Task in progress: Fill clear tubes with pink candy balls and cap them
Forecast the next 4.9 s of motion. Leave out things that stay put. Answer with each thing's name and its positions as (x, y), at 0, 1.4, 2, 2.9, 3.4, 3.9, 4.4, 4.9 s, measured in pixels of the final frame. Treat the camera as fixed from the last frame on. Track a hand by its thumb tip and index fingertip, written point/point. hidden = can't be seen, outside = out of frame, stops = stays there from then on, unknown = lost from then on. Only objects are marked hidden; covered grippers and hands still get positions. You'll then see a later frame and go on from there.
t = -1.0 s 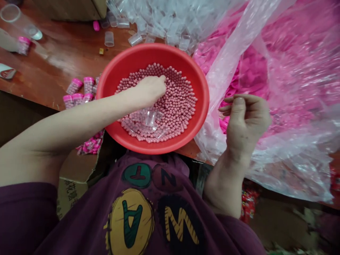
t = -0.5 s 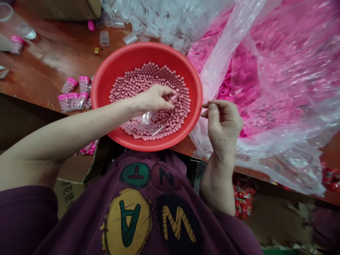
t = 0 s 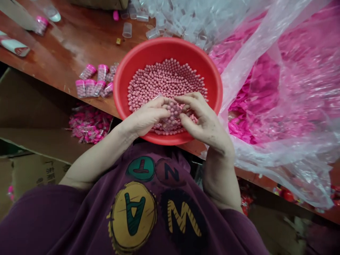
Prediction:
clear plastic tube: (173, 110) (156, 115) (162, 111) (161, 102) (163, 96) (169, 107) (170, 109) (167, 109)
pink cap: hidden hidden (229, 117) (173, 100) (190, 94) (180, 104) (179, 107) (175, 107)
left hand: (173, 115)/(177, 105) (167, 110)/(169, 112) (173, 107)/(169, 108) (178, 102)/(170, 98) (174, 100)/(169, 95) (170, 105)/(173, 98) (174, 110)/(177, 108) (172, 107)/(175, 106)
right hand: (182, 116)/(171, 101) (234, 120)/(237, 119) (226, 120)/(224, 111) (173, 100)/(173, 98) (184, 103)/(189, 94) (181, 107)/(178, 94) (179, 110)/(170, 98) (175, 114)/(169, 102)

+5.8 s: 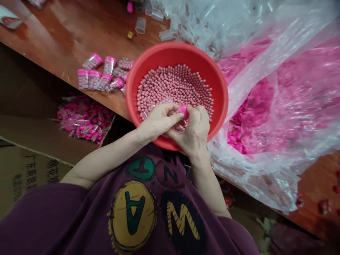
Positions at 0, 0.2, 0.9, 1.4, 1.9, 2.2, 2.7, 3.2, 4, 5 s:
clear plastic tube: (178, 116) (174, 107) (77, 77) stops
pink cap: (183, 111) (178, 98) (85, 73) stops
clear plastic tube: hidden hidden hidden (182, 107) (198, 103) (200, 112) (183, 120) (183, 113) (181, 119) (177, 110)
left hand: (187, 114)/(188, 115) (176, 98)/(178, 97) (159, 109)/(161, 113) (178, 110)/(184, 103) (186, 107)/(186, 110) (198, 118)/(199, 119) (182, 115)/(186, 111) (181, 114)/(185, 108) (191, 112)/(184, 113) (185, 112)/(188, 106)
right hand: (171, 121)/(182, 106) (172, 120)/(187, 94) (171, 119)/(170, 110) (189, 111)/(188, 107) (237, 126)/(230, 121) (233, 125)/(228, 119) (194, 115)/(188, 109) (193, 114)/(185, 109) (226, 123)/(229, 126) (192, 113)/(190, 106)

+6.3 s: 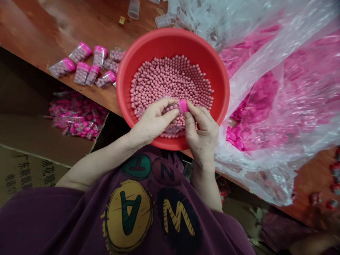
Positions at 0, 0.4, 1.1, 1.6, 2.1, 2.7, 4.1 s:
clear plastic tube: (173, 108) (169, 108) (170, 111) (174, 106) (177, 116) (172, 111) (175, 118)
pink cap: (183, 106) (179, 107) (183, 109) (182, 102) (183, 111) (181, 106) (181, 116)
left hand: (181, 110)/(184, 107) (185, 107)/(183, 107) (188, 112)/(185, 108) (187, 107)/(185, 105) (188, 116)/(187, 112) (183, 113)/(184, 108) (183, 119)/(183, 103)
right hand: (186, 114)/(182, 99) (183, 117)/(177, 99) (177, 119)/(187, 96) (166, 118)/(186, 93) (169, 122)/(185, 103) (167, 124)/(182, 97) (166, 126)/(181, 105)

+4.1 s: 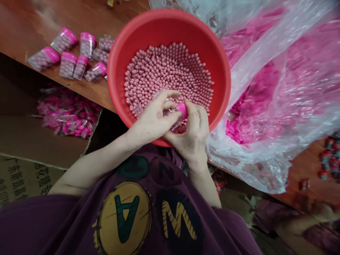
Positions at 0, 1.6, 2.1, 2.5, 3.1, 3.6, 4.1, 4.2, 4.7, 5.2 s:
clear plastic tube: (174, 113) (63, 68) stops
pink cap: (181, 110) (62, 56) stops
clear plastic tube: hidden hidden hidden (187, 91) (190, 93) (181, 79) (197, 96) (197, 97) (181, 103) (171, 102)
left hand: (183, 114)/(183, 97) (169, 89)/(171, 86) (168, 96)/(171, 96) (181, 100)/(187, 99) (191, 109)/(200, 89) (176, 83)/(179, 82) (189, 105)/(195, 102) (189, 108)/(196, 104) (188, 102)/(189, 99) (175, 93)/(180, 93)
right hand: (165, 122)/(180, 98) (166, 112)/(160, 100) (195, 112)/(189, 108) (216, 111)/(213, 101) (193, 104)/(190, 93) (221, 101)/(213, 90) (233, 105)/(224, 93) (234, 106)/(229, 91) (186, 109)/(182, 93) (188, 101)/(188, 99)

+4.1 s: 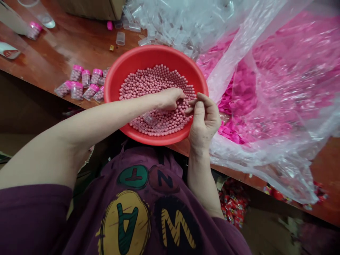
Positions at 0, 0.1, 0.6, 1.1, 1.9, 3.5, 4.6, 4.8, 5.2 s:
clear plastic tube: (181, 101) (179, 101) (159, 105) (153, 106) (151, 112) (154, 110) (155, 104) stops
left hand: (176, 110)/(180, 106) (174, 112)/(180, 108) (164, 103)/(165, 101) (154, 98)/(159, 98) (156, 101)/(154, 107) (155, 96)/(159, 104) (164, 105)/(162, 101) (163, 106)/(163, 102) (163, 106)/(163, 106)
right hand: (200, 101)/(195, 93) (202, 102)/(198, 91) (165, 109)/(159, 97) (163, 102)/(165, 101) (153, 116)/(155, 112) unknown

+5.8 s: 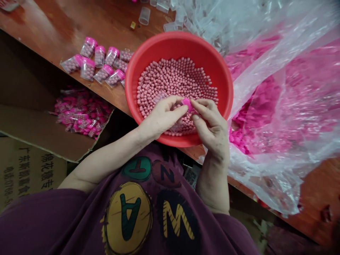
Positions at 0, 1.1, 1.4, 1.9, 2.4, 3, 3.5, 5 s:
clear plastic tube: (178, 107) (179, 114) (183, 117) (170, 82) hidden hidden hidden hidden
pink cap: (187, 105) (185, 107) (190, 110) (180, 75) hidden hidden hidden hidden
bunch of pink-capped candy tubes: (107, 62) (107, 62) (107, 62) (107, 62) (107, 57) (77, 67) hidden hidden
left hand: (189, 106)/(190, 108) (194, 108)/(189, 113) (195, 114)/(192, 114) (176, 78)/(175, 70) (141, 69)/(148, 63) (121, 39)/(124, 55) (155, 101)/(161, 103) (185, 92)/(188, 91)
right hand: (192, 115)/(186, 101) (172, 120)/(184, 97) (177, 120)/(187, 100) (171, 118)/(202, 87) (176, 114)/(177, 107) (178, 113)/(175, 110) (181, 112)/(178, 109) (175, 115)/(172, 115)

